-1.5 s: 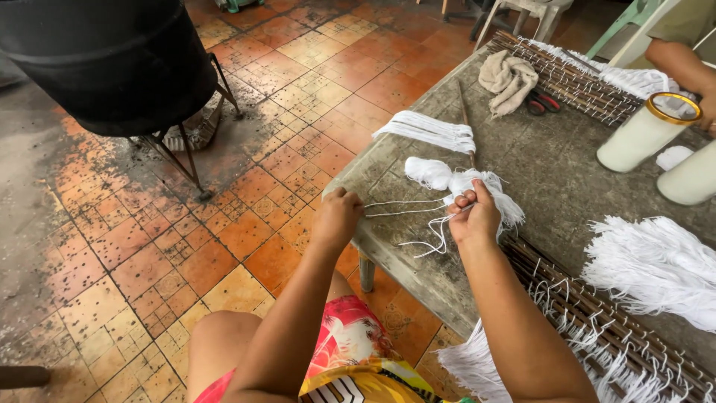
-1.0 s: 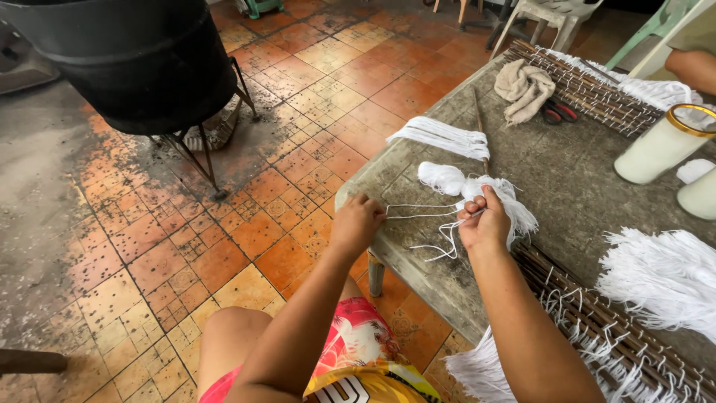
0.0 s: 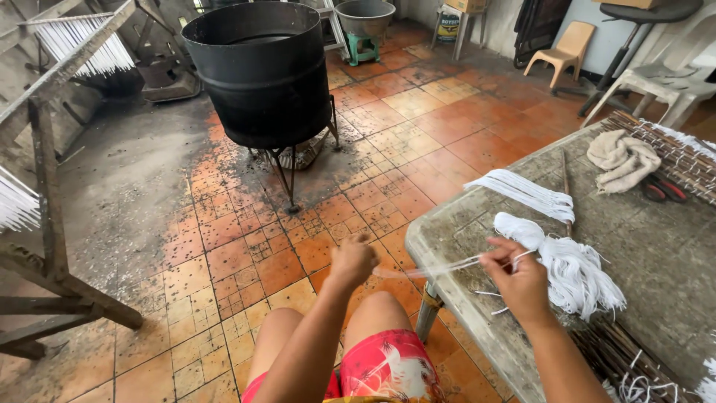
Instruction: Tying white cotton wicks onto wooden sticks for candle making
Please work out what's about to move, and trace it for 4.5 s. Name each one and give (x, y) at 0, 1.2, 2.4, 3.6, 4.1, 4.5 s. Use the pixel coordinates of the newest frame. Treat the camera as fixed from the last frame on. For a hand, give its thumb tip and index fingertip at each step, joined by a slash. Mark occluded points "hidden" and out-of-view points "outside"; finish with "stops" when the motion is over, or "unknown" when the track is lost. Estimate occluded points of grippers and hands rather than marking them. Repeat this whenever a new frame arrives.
small bunch of knotted white wicks: (509, 274) (506, 279) (489, 292) (494, 280) (486, 279) (539, 276)
single white cotton wick: (442, 269) (466, 270) (474, 251) (483, 255) (481, 282) (495, 277)
left hand: (376, 263)/(375, 260) (462, 271)/(457, 271) (470, 251)/(466, 250) (468, 256)/(467, 253) (477, 258)/(483, 270) (453, 279)/(452, 277)
right hand: (481, 261)/(491, 243) (472, 273)/(485, 241) (478, 261)/(480, 258) (509, 245)/(498, 252) (453, 292)/(453, 270) (591, 234)/(594, 225)

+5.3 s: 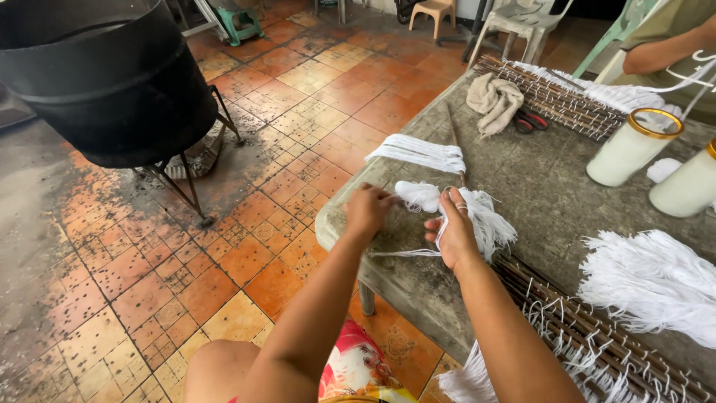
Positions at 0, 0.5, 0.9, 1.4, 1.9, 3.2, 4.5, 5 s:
small bunch of knotted white wicks: (440, 235) (434, 236) (432, 237) (435, 232) (418, 243) (391, 257) (418, 249) (436, 238)
single white cotton wick: hidden hidden hidden (382, 183) (337, 207) (364, 274) (392, 219) (393, 216)
left hand: (398, 199)/(393, 199) (375, 205)/(372, 203) (399, 203)/(394, 201) (352, 177)/(354, 177) (290, 214)/(293, 207) (376, 243)/(377, 239) (374, 222)/(378, 223) (348, 221)/(350, 221)
right hand: (443, 192)/(453, 190) (443, 192)/(449, 188) (441, 192)/(447, 187) (454, 187)/(456, 183) (404, 218)/(397, 209) (373, 254)/(373, 241) (420, 200)/(419, 208) (474, 187)/(472, 198)

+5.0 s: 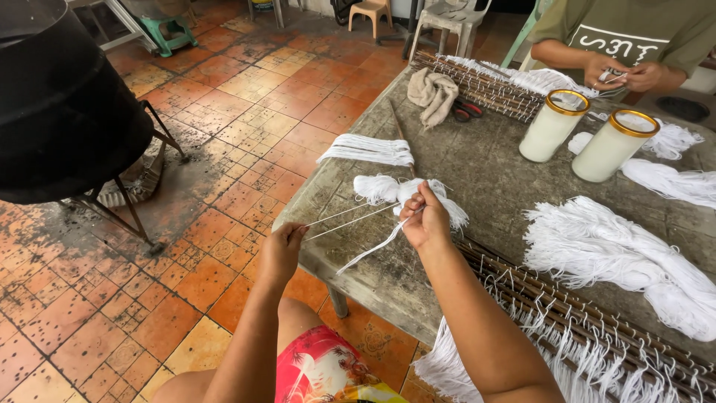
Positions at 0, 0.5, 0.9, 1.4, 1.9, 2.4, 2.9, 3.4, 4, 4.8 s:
small bunch of knotted white wicks: (394, 233) (401, 233) (401, 235) (403, 233) (395, 230) (359, 246) (367, 250) (352, 264) (369, 253) (375, 255)
single white cotton wick: (349, 217) (363, 224) (361, 225) (369, 223) (329, 208) (308, 257) (342, 240) (364, 243) (349, 220) (359, 216)
left hand: (304, 228)/(307, 228) (277, 228)/(277, 226) (319, 224)/(316, 224) (334, 237)/(328, 237) (267, 237)/(261, 236) (270, 224)/(274, 212) (346, 236)/(347, 231) (364, 244)/(366, 236) (347, 228)/(343, 225) (348, 217)/(345, 218)
right hand: (422, 180)/(422, 191) (438, 179)/(435, 189) (438, 181)/(434, 189) (437, 181)/(433, 191) (405, 176)/(398, 183) (337, 245)/(336, 241) (342, 233)/(344, 232) (347, 234)/(341, 237) (353, 213)/(351, 214) (372, 203)/(366, 210)

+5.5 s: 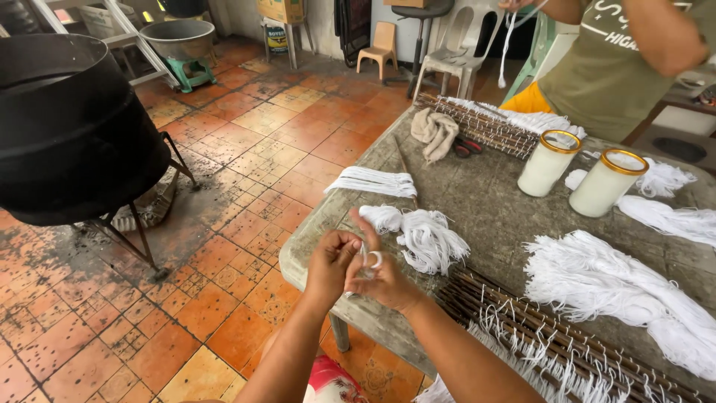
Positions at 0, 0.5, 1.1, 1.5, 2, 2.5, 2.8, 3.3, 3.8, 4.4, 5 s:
small bunch of knotted white wicks: (367, 266) (428, 242) (403, 254) (403, 251) (380, 244) (409, 255) (415, 252) (416, 255) (414, 253) (409, 247) (387, 239)
single white cotton wick: (364, 255) (385, 252) hidden hidden hidden hidden hidden hidden hidden hidden hidden
single white cotton wick: hidden hidden hidden (181, 217) (351, 245) (363, 242) (364, 244) (366, 247) (369, 245) (331, 229) (363, 243)
left hand: (361, 241)/(362, 244) (352, 270)/(351, 273) (367, 228)/(362, 226) (177, 213)/(179, 215) (355, 248)/(351, 248) (335, 250)/(333, 252) (294, 245)/(290, 245) (325, 244)/(321, 244) (341, 260)/(337, 259) (265, 254)/(263, 254) (370, 233)/(373, 226)
right hand: (343, 288)/(349, 280) (478, 188)/(472, 181) (392, 216)/(401, 213) (393, 212)/(398, 210) (351, 259)/(348, 241) (422, 208)/(430, 222) (436, 212)/(441, 224) (438, 213)/(440, 223) (435, 209)/(436, 218) (408, 206)/(408, 206) (361, 246)/(362, 244)

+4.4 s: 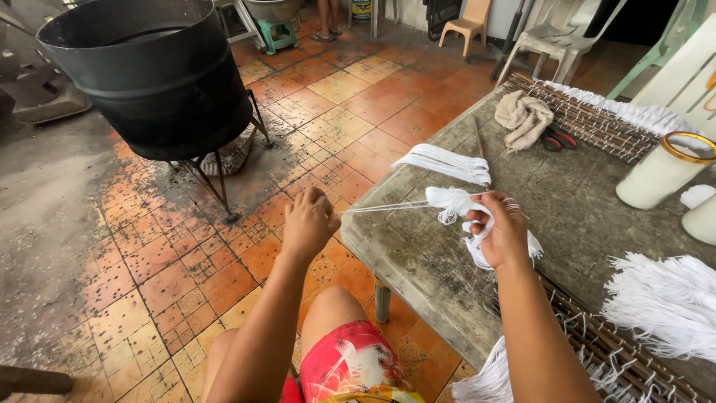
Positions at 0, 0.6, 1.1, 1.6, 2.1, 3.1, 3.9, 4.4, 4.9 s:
small bunch of knotted white wicks: (477, 240) (455, 227) (468, 222) (451, 258) (450, 256) (440, 236) (501, 239) (472, 241) (470, 235)
single white cotton wick: (397, 206) (429, 226) (430, 217) (436, 212) (436, 212) (436, 225) hidden hidden hidden
left hand: (329, 219)/(327, 219) (439, 217)/(442, 210) (428, 219)/(426, 215) (429, 208)/(426, 207) (433, 214)/(430, 214) (433, 215)/(433, 213) (423, 219)/(422, 215) (433, 221)/(438, 216) (435, 222)/(441, 219)
right hand: (484, 196)/(484, 196) (426, 228)/(428, 227) (443, 213)/(438, 214) (440, 215)/(440, 216) (437, 217)/(442, 215) (415, 255)/(407, 245) (510, 188)/(527, 172) (455, 231)/(459, 219) (455, 229)/(459, 219)

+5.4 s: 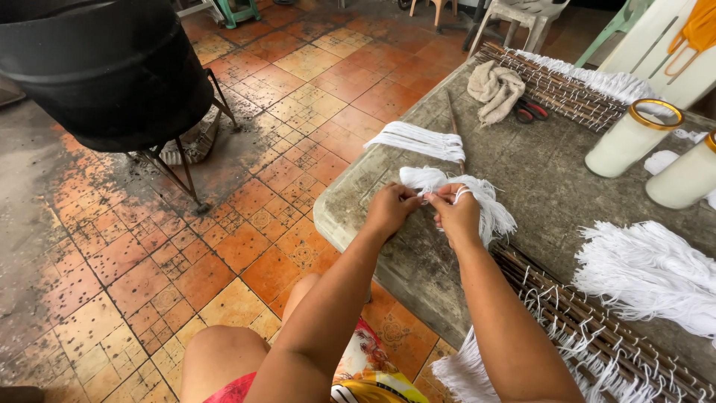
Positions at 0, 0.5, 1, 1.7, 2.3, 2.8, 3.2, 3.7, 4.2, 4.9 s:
small bunch of knotted white wicks: (450, 213) (451, 217) (446, 223) (441, 202) (439, 225) (450, 223) (449, 224) (447, 221) (448, 217) (405, 222)
single white cotton wick: (423, 195) (424, 196) (424, 192) (206, 192) (396, 199) (396, 212) (396, 214) (396, 216) (390, 212) (364, 245)
left hand: (421, 200)/(415, 198) (413, 202)/(418, 200) (424, 203)/(418, 202) (295, 164)/(293, 170) (370, 177)/(374, 178) (325, 203)/(324, 206) (349, 211)/(348, 208) (346, 229)/(341, 226) (333, 234)/(328, 228) (365, 208)/(376, 207)
right hand: (428, 194)/(441, 192) (438, 190)/(448, 186) (445, 183)/(446, 183) (417, 194)/(419, 187) (428, 189)/(428, 191) (470, 181)/(468, 183) (469, 182)/(465, 183) (464, 179)/(461, 181) (463, 174)/(456, 178) (375, 235)/(377, 231)

